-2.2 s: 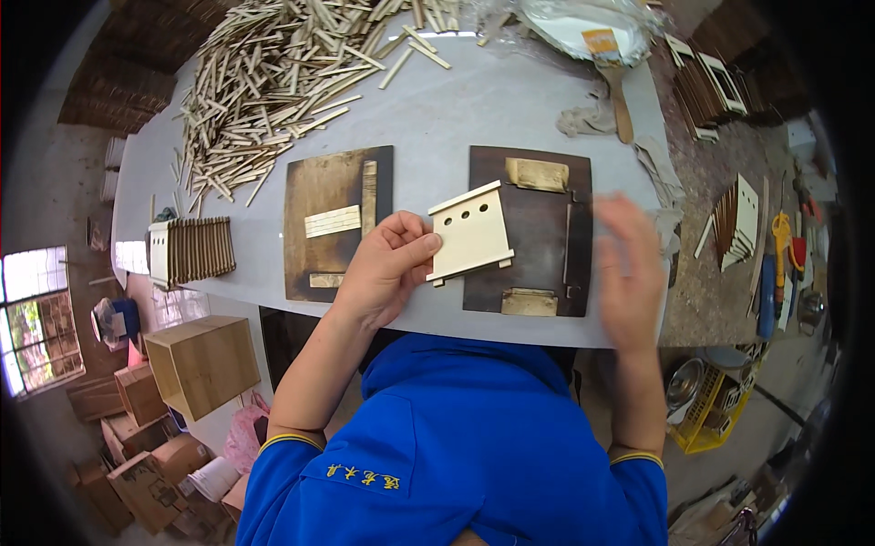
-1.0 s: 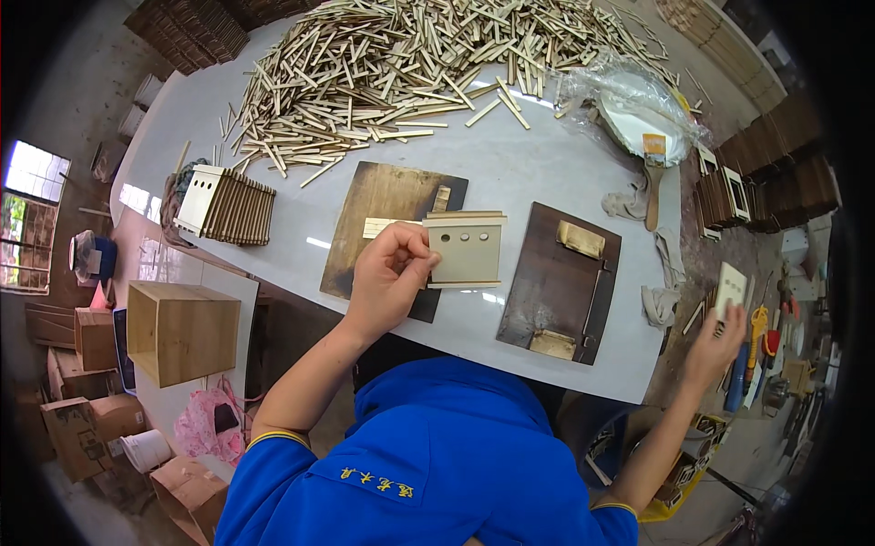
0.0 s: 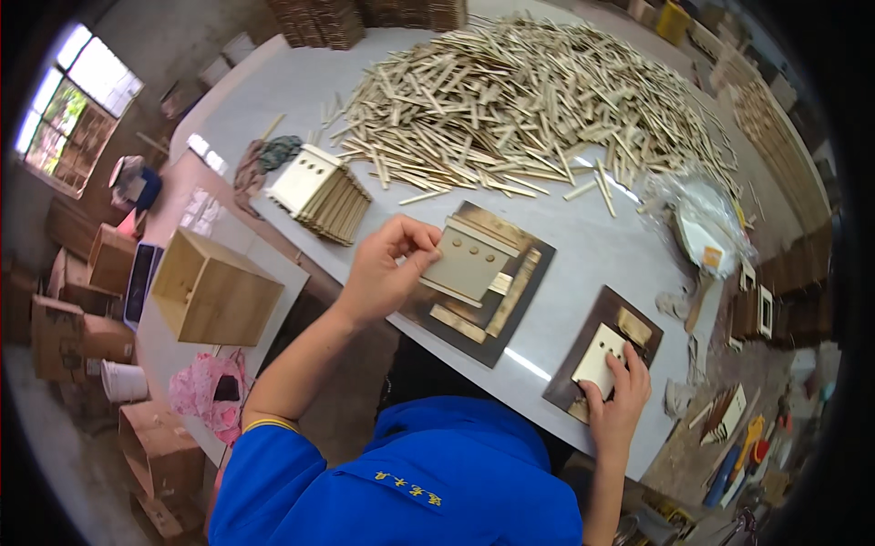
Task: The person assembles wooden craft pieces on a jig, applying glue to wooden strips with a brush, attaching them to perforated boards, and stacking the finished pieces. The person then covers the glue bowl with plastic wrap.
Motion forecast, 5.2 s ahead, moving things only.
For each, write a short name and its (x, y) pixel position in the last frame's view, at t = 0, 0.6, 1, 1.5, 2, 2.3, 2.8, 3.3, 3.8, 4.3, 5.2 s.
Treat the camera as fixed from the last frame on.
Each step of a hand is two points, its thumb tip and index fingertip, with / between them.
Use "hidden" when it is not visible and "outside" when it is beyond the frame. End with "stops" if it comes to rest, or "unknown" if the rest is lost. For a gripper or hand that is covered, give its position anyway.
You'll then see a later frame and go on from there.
three-hole wooden board with strips attached: (468, 262) (297, 173) (308, 169) (306, 164) (303, 174) stops
thin wooden strip: (484, 268) (484, 268) (484, 268) (484, 268) (484, 268) (484, 268) (482, 270) (478, 258) (596, 372) (606, 359) (619, 343)
left hand: (430, 257)/(424, 251) (273, 158)/(274, 152) (316, 181)/(290, 147) (322, 185)/(298, 143) (392, 226)/(407, 190) (433, 259)/(445, 243) (444, 259)/(452, 244) (438, 267)/(444, 260) (558, 366)/(575, 361) (574, 363)/(585, 354) (582, 334)/(595, 328)

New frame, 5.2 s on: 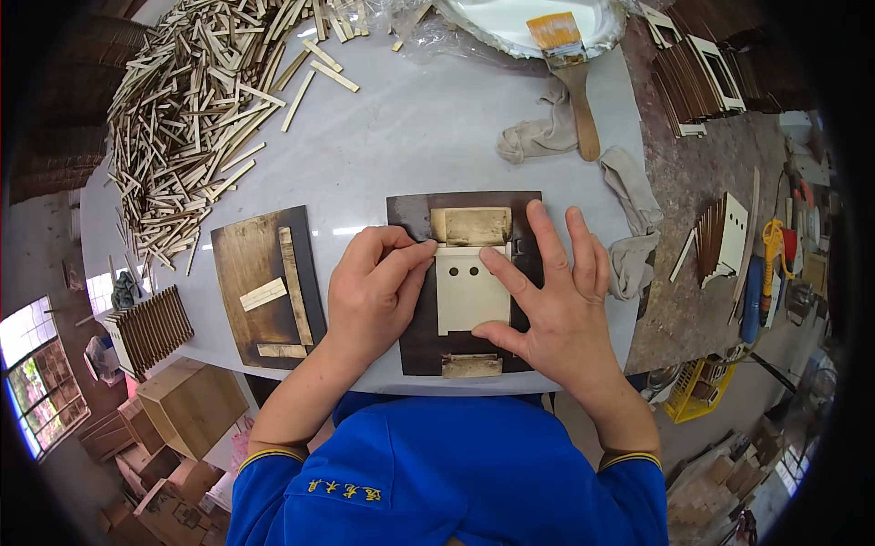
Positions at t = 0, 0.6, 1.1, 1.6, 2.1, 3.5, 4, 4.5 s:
three-hole wooden board: (473, 289) (473, 289) (473, 289) (473, 289) (472, 287) (472, 314) stops
thin wooden strip: (472, 251) (463, 251) (474, 249) (475, 249) (479, 253) (470, 277) stops
thin wooden strip: (265, 299) (265, 299) (265, 299) (265, 299) (265, 299) (283, 293) (343, 312) (445, 338)
left hand: (421, 262)/(428, 248) (401, 302)/(410, 257) (433, 304)/(434, 251) (465, 309)/(453, 245) (424, 324)/(432, 293) (259, 305)/(255, 282) (335, 353)/(341, 321) (409, 363)/(417, 351)
right hand: (481, 327)/(489, 257) (480, 327)/(498, 255) (478, 327)/(498, 253) (474, 324)/(496, 252) (480, 313)/(499, 280) (328, 357)/(307, 323) (356, 349)/(343, 284) (444, 346)/(455, 271)

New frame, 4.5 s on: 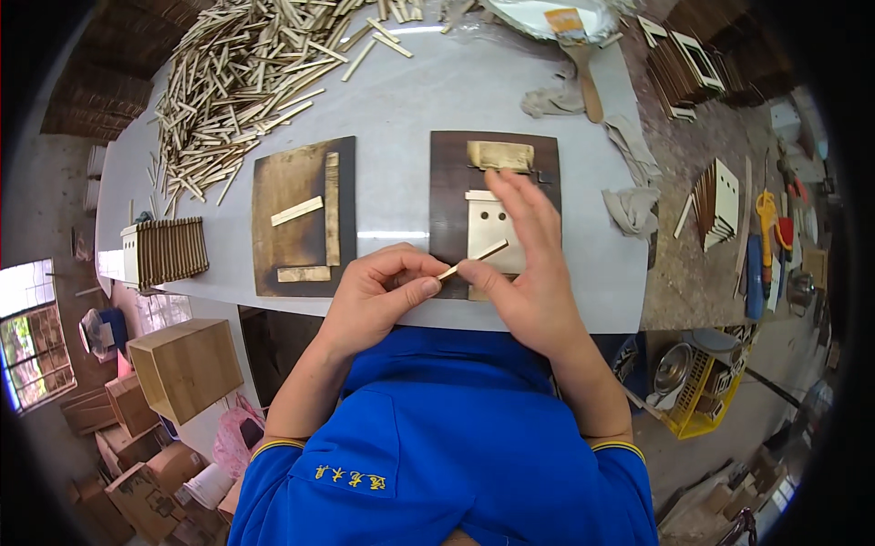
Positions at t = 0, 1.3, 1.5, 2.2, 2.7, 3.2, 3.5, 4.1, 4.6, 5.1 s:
three-hole wooden board: (496, 232) (496, 232) (496, 232) (502, 234) (450, 227) (310, 170) (197, 192) (127, 254) (136, 241) (126, 256)
three-hole wooden board: (726, 198) (726, 198) (726, 198) (726, 198) (726, 198) (726, 198) (728, 189) (722, 173) (667, 156) (501, 226)
thin wooden strip: (489, 197) (489, 197) (489, 197) (506, 197) (453, 190) (301, 134) (188, 161) (121, 224) (133, 225) hidden
thin wooden strip: (473, 259) (485, 271) (496, 271) (500, 271) (450, 266) (322, 210) (213, 223) (132, 286) hidden hidden
left hand: (435, 286)/(444, 274) (436, 296)/(448, 263) (445, 303)/(457, 270) (470, 309)/(480, 255) (414, 240)/(402, 228) (292, 198)/(270, 201) (192, 218)/(176, 229) (112, 268)/(108, 262) (137, 252)/(123, 246) (272, 230)/(271, 217)
right hand: (473, 265)/(488, 182) (504, 288)/(497, 266) (515, 286)/(508, 267) (523, 291)/(522, 257) (483, 286)/(476, 244) (702, 196)/(719, 184) (709, 182)/(726, 175) (714, 179)/(723, 167) (664, 176)/(671, 148) (516, 252)/(519, 214)

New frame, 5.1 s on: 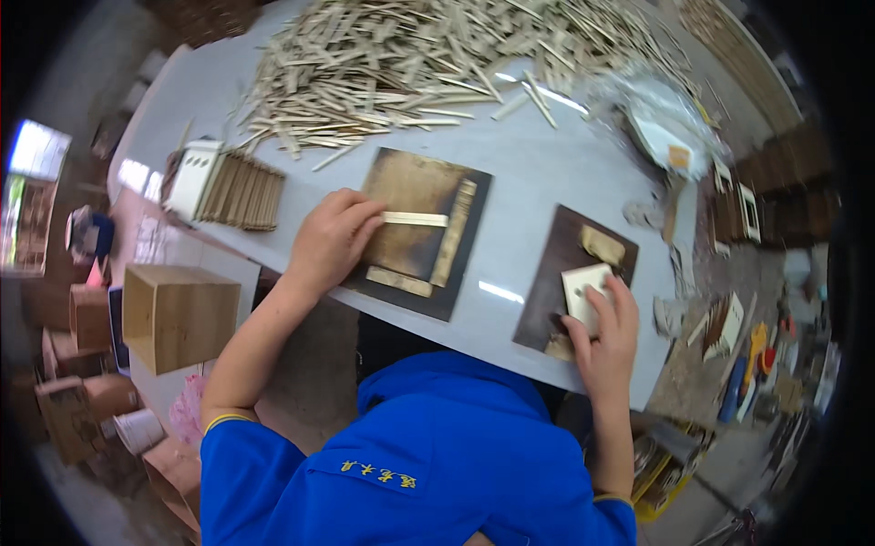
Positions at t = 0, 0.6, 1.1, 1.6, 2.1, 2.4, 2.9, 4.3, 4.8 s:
thin wooden strip: (414, 216) (410, 208) (388, 186) (507, 306) (582, 312) (582, 316) (581, 292) (589, 263) (589, 257)
left hand: (366, 222)/(371, 209) (372, 221)/(371, 217) (358, 213)/(357, 206) (463, 294)/(469, 282) (537, 307)/(548, 301) (526, 318)/(547, 308) (547, 300)/(559, 288) (540, 260)/(559, 246) (539, 274)/(552, 249)
right hand: (576, 320)/(592, 291) (579, 331)/(589, 303) (564, 328)/(589, 299) (563, 332)/(589, 301) (577, 342)/(599, 316) (589, 339)/(605, 319) (574, 325)/(589, 310) (571, 333)/(590, 274) (572, 330)/(595, 274)

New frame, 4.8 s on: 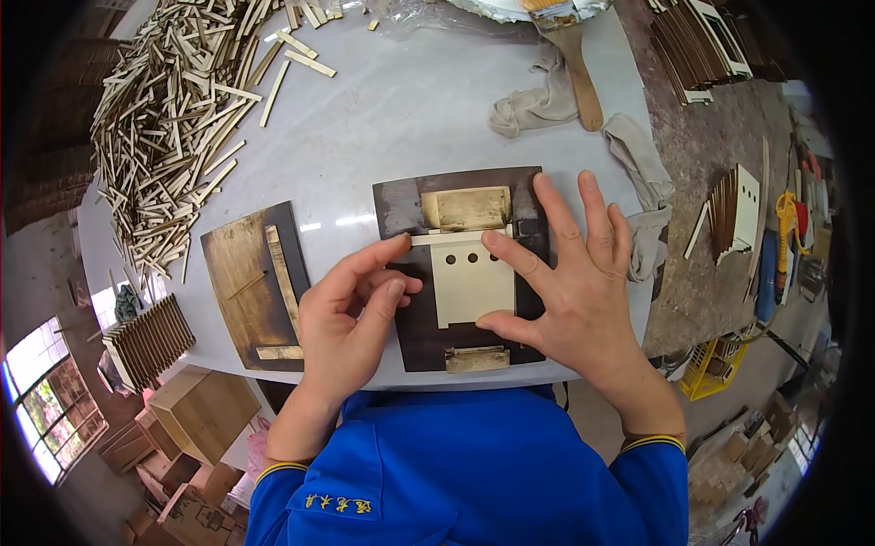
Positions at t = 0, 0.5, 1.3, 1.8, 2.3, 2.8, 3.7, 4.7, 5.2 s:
three-hole wooden board: (473, 277) (473, 277) (474, 277) (475, 308) stops
thin wooden strip: (458, 238) (473, 237) (473, 236) (473, 264) stops
thin wooden strip: (247, 285) (247, 285) (247, 285) (247, 285) (261, 269) (422, 328) (443, 277) (418, 182) (435, 179)
glue brush with wooden handle: (567, 48) (567, 48) (567, 48) (567, 48) (567, 48) (567, 48) (567, 48) (581, 23) (621, 122)
left hand: (401, 289)/(404, 249) (440, 298)/(435, 243) (442, 315)/(430, 269) (311, 288)/(302, 274) (248, 290)/(242, 283) (375, 338)/(372, 336) (409, 313)/(421, 292) (382, 233)/(393, 210) (389, 225)/(400, 217)
right hand: (496, 317)/(494, 239) (493, 318)/(503, 239) (486, 327)/(500, 255) (503, 305)/(515, 284) (519, 314)/(523, 281) (459, 346)/(451, 328) (626, 144)/(616, 99) (605, 48)/(571, 16) (632, 149)/(615, 129)

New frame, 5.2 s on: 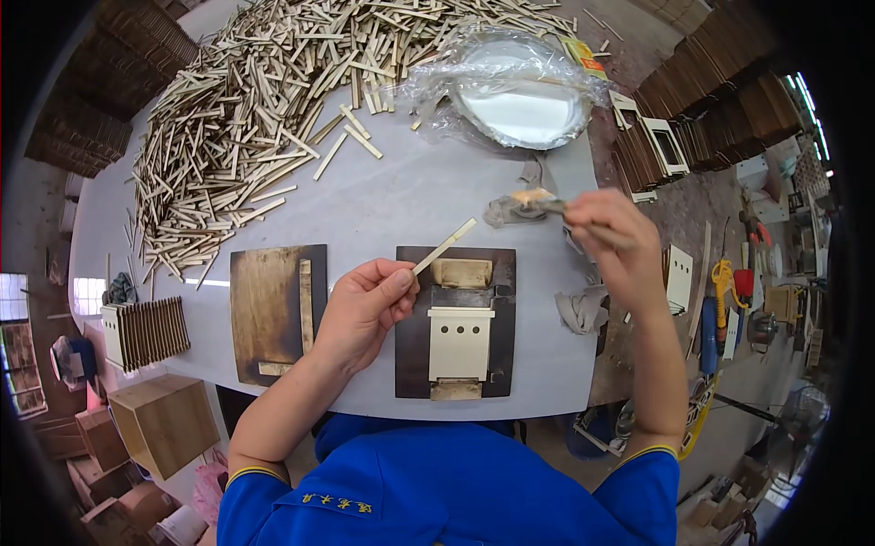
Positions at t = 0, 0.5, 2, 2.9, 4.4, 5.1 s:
thin wooden strip: (443, 247) (454, 257) (454, 276) (450, 282) (458, 374) (452, 374)
glue brush with wooden handle: (571, 217) (511, 309) (504, 324) (563, 165) (555, 174) (555, 174)
left hand: (406, 274)/(414, 271) (413, 284)/(418, 288) (412, 298)/(416, 303) (415, 312)/(417, 306) (413, 379)/(425, 371) (401, 392)/(413, 370)
right hand: (578, 235)/(567, 221) (505, 347)/(523, 335) (502, 352)/(511, 346) (566, 198)/(557, 175) (457, 401)/(453, 374) (464, 386)/(457, 369)

